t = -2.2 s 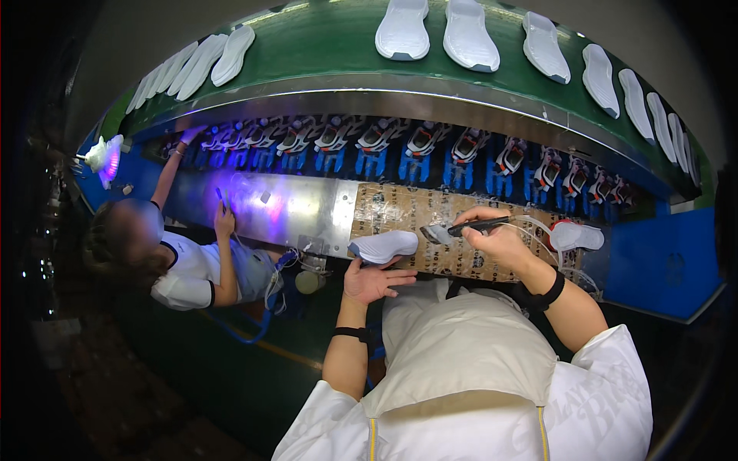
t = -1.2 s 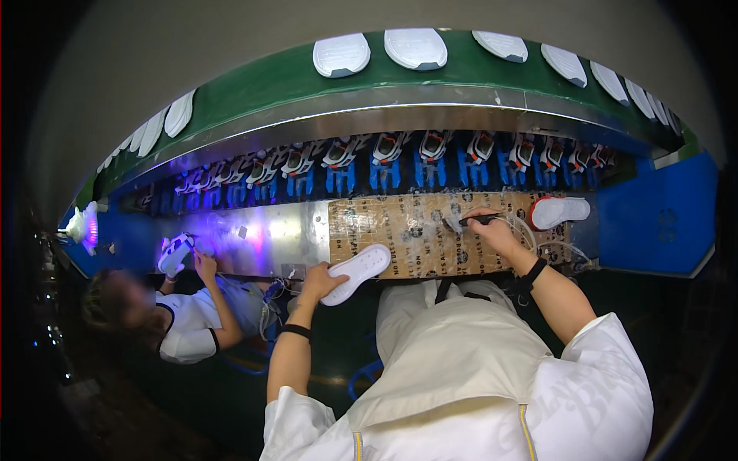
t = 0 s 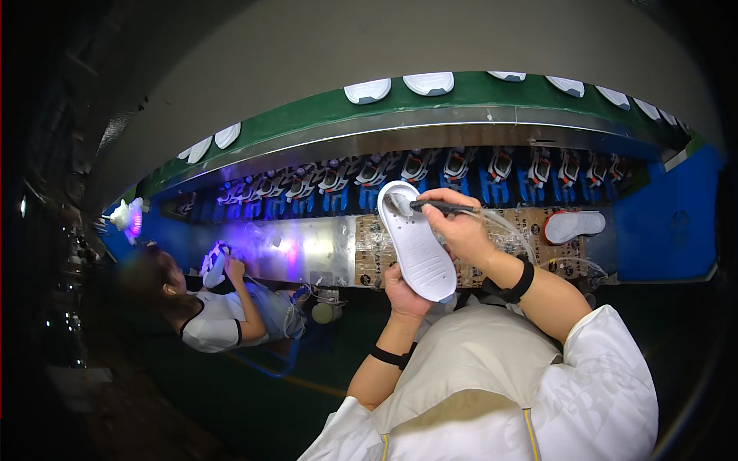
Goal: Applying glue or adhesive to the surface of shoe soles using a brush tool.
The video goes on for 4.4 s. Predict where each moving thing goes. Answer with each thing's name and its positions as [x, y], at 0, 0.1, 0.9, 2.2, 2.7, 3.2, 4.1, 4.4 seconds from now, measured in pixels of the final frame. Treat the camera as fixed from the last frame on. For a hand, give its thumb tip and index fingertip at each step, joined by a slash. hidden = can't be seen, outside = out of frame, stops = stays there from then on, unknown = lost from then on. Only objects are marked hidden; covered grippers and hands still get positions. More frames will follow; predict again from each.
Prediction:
white shoe sole: [416, 241] [411, 238] [402, 235] [334, 227] [315, 221] [379, 218] [345, 212] hidden
black glue brush with tube: [436, 206] [423, 231] [420, 227] [402, 296] [410, 298] [413, 309] [466, 247] [459, 247]
left hand: [395, 261]/[421, 236] [393, 257]/[413, 233] [380, 248]/[410, 223] [311, 244]/[356, 209] [281, 242]/[353, 206] [326, 214]/[382, 207] [305, 209]/[358, 196] [282, 117]/[319, 112]
right hand: [423, 213]/[418, 204] [419, 237]/[413, 222] [416, 233]/[406, 212] [404, 308]/[382, 297] [414, 326]/[387, 311] [417, 324]/[390, 311] [464, 260]/[450, 241] [459, 259]/[449, 238]

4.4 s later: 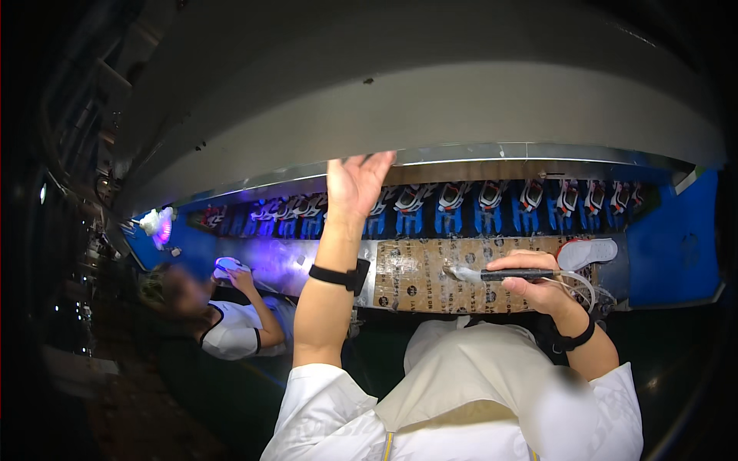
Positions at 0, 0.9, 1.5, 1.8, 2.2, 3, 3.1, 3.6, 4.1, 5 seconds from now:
white shoe sole: hidden [292, 185] [346, 235] [398, 285] [416, 285] [410, 285] [403, 282] [370, 267] [353, 255] [370, 240]
black glue brush with tube: [502, 274] [480, 269] [489, 256] [443, 262] [423, 253] [417, 262] [416, 294] [414, 299] [415, 299] [423, 299]
left hand: [333, 140]/[368, 138] [284, 173]/[266, 170] [350, 234]/[351, 218] [368, 274]/[405, 249] [377, 266]/[409, 242] [364, 267]/[403, 241] [359, 266]/[392, 240] [329, 248]/[383, 230] [308, 233]/[357, 213] [357, 179]/[418, 193]
right hand: [501, 286]/[492, 266] [480, 278]/[475, 264] [487, 258]/[478, 248] [444, 264]/[435, 257] [416, 257]/[411, 248] [415, 276]/[403, 263] [417, 300]/[401, 291] [412, 311]/[396, 300] [414, 316]/[395, 303] [421, 313]/[399, 299]

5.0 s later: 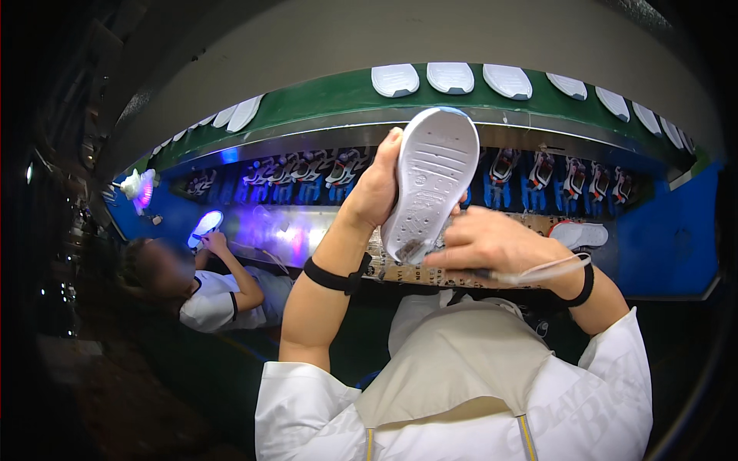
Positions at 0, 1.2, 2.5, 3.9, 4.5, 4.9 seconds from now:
white shoe sole: [430, 184] [364, 225] [394, 223] [376, 219] [345, 205] [330, 197]
black glue brush with tube: [458, 266] [422, 256] [419, 275] [395, 258] [393, 290] [394, 293]
left hand: [390, 124]/[454, 148] [338, 185]/[377, 193] [375, 236]/[405, 216] [355, 233]/[383, 210] [323, 217]/[363, 194] [295, 211]/[365, 198]
right hand: [454, 284]/[432, 266] [426, 270]/[404, 259] [422, 279]/[416, 269] [393, 263]/[373, 248] [391, 298]/[367, 286] [401, 311]/[374, 296]

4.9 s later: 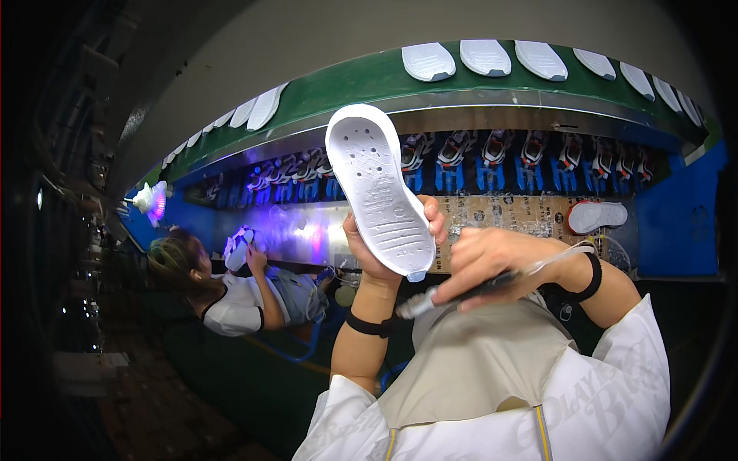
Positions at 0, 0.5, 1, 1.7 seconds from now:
white shoe sole: [379, 191] [426, 178] [441, 189] [336, 120]
black glue brush with tube: [459, 292] [466, 280] [465, 255] [520, 247]
left hand: [340, 209]/[417, 190] [373, 183]/[438, 176] [398, 181]/[440, 186] [303, 109]/[355, 101]
right hand: [467, 310]/[439, 297] [469, 289]/[445, 279] [469, 273]/[447, 262] [517, 259]/[511, 237]

